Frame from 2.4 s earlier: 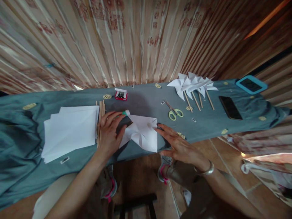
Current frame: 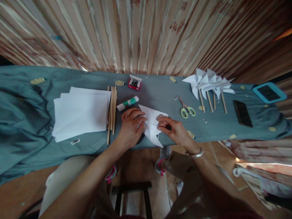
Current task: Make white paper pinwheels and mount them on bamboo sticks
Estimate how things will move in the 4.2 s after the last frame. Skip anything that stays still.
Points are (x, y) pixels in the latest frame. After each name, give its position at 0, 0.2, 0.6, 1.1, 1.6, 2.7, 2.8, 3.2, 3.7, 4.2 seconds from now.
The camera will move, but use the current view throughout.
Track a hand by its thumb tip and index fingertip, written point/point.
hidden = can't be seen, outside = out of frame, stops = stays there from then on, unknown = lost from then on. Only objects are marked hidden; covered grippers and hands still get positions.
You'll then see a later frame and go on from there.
white paper pinwheel without a stick: (150, 123) (150, 124) (151, 124) (151, 124) (152, 124) (149, 123) (148, 123) (148, 124) (147, 124) (144, 126)
left hand: (143, 122)/(149, 121) (145, 122)/(149, 122) (150, 129)/(153, 127) (151, 130)/(152, 128) (151, 128)/(152, 128) (144, 116)/(148, 116) (144, 116)/(148, 116) (144, 117)/(148, 116) (142, 116)/(146, 113) (140, 113)/(143, 108)
right hand: (158, 128)/(157, 122) (158, 128)/(156, 122) (158, 128)/(156, 123) (158, 127)/(156, 123) (159, 127)/(155, 125) (154, 132)/(148, 126) (152, 131)/(149, 129) (154, 129)/(148, 127) (159, 114)/(158, 106) (158, 122)/(156, 119)

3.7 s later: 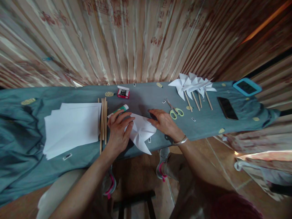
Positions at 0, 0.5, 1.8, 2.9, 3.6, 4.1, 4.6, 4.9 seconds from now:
white paper pinwheel without a stick: (138, 130) (136, 133) (146, 132) (145, 129) stops
left hand: (131, 123)/(136, 120) (130, 121)/(133, 116) (145, 137)/(147, 138) (143, 132)/(145, 129) (141, 129)/(144, 128) (145, 135)/(147, 131) stops
right hand: (149, 119)/(148, 112) (149, 127)/(148, 124) (155, 148)/(152, 142) (153, 133)/(150, 134) (152, 132)/(150, 133) stops

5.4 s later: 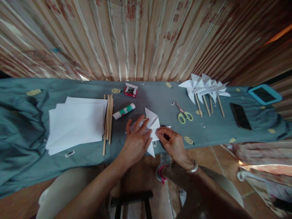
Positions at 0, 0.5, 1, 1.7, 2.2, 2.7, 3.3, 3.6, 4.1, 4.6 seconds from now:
white paper pinwheel without a stick: (151, 130) (152, 128) (150, 129) (150, 128) (147, 131) (146, 129) (149, 127) (146, 129) (144, 122) (141, 120)
left hand: (151, 138)/(153, 132) (153, 135)/(153, 134) (154, 137)/(154, 131) (155, 140)/(155, 131) (136, 139)/(142, 137) (129, 143)/(134, 139) (134, 144)/(138, 140) (144, 127)/(149, 128) (151, 129)/(147, 123) (146, 125)/(144, 121)
right hand: (158, 133)/(156, 135) (161, 135)/(155, 130) (158, 134)/(150, 129) (157, 132)/(150, 131) (152, 138)/(148, 132) (157, 142)/(147, 131) (158, 133)/(150, 130) (156, 136)/(147, 129) (151, 140)/(145, 124) (148, 141)/(143, 125)

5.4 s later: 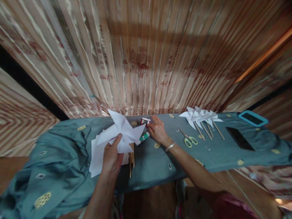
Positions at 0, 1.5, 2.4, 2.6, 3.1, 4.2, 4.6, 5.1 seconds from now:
white paper pinwheel without a stick: (122, 133) (150, 131) (152, 133) (153, 133) (155, 134) (160, 137) (162, 138) (162, 139)
small metal thumbtack: hidden hidden hidden hidden (181, 142) (161, 141) (162, 141) (163, 142)
left hand: (121, 135)/(120, 131) (153, 131)/(147, 128) (154, 134)/(151, 132) (155, 134)/(152, 133) (155, 134)/(153, 133) (159, 139)/(159, 141) (159, 140)/(160, 142) (161, 141)/(161, 142)
right hand: (150, 128)/(147, 127) (167, 143)/(163, 142) (161, 146)/(159, 146) (164, 146)/(161, 147) (182, 143)/(180, 141) (163, 143)/(162, 143) (164, 144)/(162, 144) (165, 144)/(165, 144)

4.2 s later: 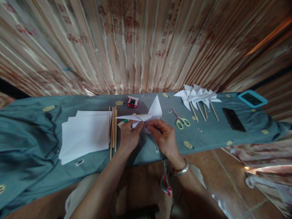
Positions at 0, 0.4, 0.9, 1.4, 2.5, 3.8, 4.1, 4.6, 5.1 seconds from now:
white paper pinwheel without a stick: (146, 119) (147, 120) (148, 122) (147, 122) (148, 124) stops
left hand: (143, 122)/(144, 124) (144, 123)/(145, 125) (146, 124)/(146, 125) (146, 124)/(147, 125) (149, 126)/(148, 126) (148, 128)/(149, 127) stops
right hand: (148, 127)/(146, 127) (149, 127)/(147, 127) (150, 127)/(150, 127) (150, 127)/(148, 126) (151, 129)/(149, 130) stops

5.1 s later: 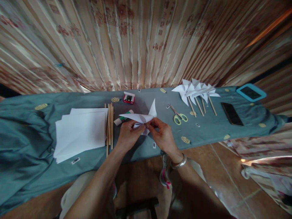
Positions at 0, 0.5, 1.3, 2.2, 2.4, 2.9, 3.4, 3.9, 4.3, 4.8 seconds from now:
white paper pinwheel without a stick: (145, 121) (145, 121) (148, 124) stops
left hand: (145, 126)/(146, 124) (145, 124)/(144, 124) (148, 126)/(145, 127) (146, 128)/(143, 128) (148, 127)/(145, 125) (147, 128)/(145, 130) stops
right hand: (147, 125)/(146, 127) (149, 124)/(148, 122) (149, 126)/(154, 112) (149, 127)/(150, 117) (150, 127)/(150, 116) (150, 127)/(151, 118) stops

